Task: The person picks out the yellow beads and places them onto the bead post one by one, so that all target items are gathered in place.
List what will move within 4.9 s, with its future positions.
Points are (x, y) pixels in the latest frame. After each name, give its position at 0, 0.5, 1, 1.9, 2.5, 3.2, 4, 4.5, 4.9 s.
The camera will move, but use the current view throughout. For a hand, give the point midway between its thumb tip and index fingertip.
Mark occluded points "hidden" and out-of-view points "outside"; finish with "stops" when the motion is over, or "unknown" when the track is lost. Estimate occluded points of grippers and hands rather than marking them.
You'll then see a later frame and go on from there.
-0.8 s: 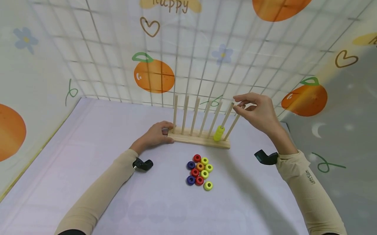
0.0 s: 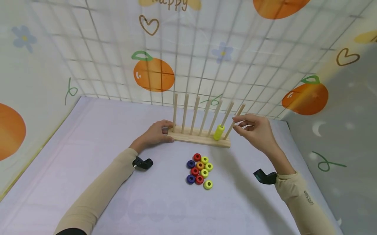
yellow bead: (209, 166) (209, 166) (209, 166) (209, 166) (208, 167) (209, 166) (218, 158) (224, 152) (228, 147)
right hand: (233, 124) (228, 139) (220, 155) (210, 164) (207, 167) (208, 166) (217, 158) (222, 152) (226, 147)

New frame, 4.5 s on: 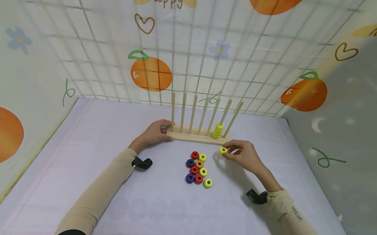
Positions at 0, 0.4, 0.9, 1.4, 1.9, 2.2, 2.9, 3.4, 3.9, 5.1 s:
yellow bead: (223, 151) (226, 145) (230, 138) (233, 131) (235, 121) (236, 116) (234, 102) (229, 105) (221, 123) (221, 123)
right hand: (221, 151) (225, 145) (228, 139) (232, 131) (234, 122) (235, 117) (233, 102) (231, 99) (233, 101) (228, 130)

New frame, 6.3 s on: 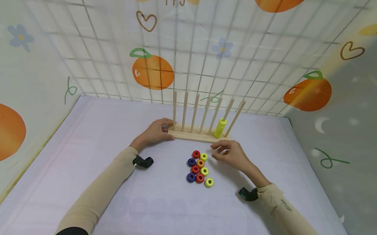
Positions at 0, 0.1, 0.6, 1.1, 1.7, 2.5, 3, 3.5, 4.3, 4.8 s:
yellow bead: (203, 157) (203, 157) (203, 157) (203, 156) (204, 157) (213, 154) (222, 150) (229, 141) (235, 134) (238, 128)
right hand: (210, 151) (209, 152) (205, 156) (202, 157) (203, 158) (212, 154) (220, 150) (227, 142) (233, 135) (236, 129)

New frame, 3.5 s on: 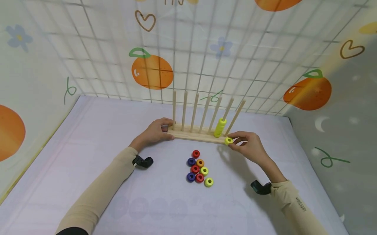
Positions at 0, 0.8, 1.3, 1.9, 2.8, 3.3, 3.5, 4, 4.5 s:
yellow bead: (229, 141) (235, 134) (238, 128) (238, 120) (237, 107) (236, 99) (236, 98) (234, 97) (224, 118)
right hand: (226, 142) (233, 135) (235, 129) (237, 121) (236, 108) (235, 101) (234, 99) stops

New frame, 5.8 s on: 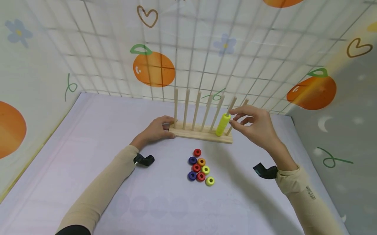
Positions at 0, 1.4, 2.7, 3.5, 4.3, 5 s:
yellow bead: (206, 170) (206, 170) (206, 170) (205, 169) (206, 169) (216, 165)
right hand: (228, 119) (216, 148) (207, 167) (203, 171) (204, 170) (214, 165)

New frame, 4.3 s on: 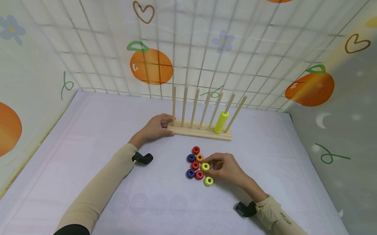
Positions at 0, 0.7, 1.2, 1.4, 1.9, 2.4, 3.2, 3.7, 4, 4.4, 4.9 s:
yellow bead: (205, 167) (214, 162) (224, 157) (227, 153) (233, 145) (238, 137) (239, 128) (242, 123) (244, 117) (243, 113) (242, 107)
right hand: (203, 168) (212, 163) (222, 157) (225, 153) (232, 146) (236, 138) (238, 128) (240, 124) (243, 118) (242, 114) (240, 108)

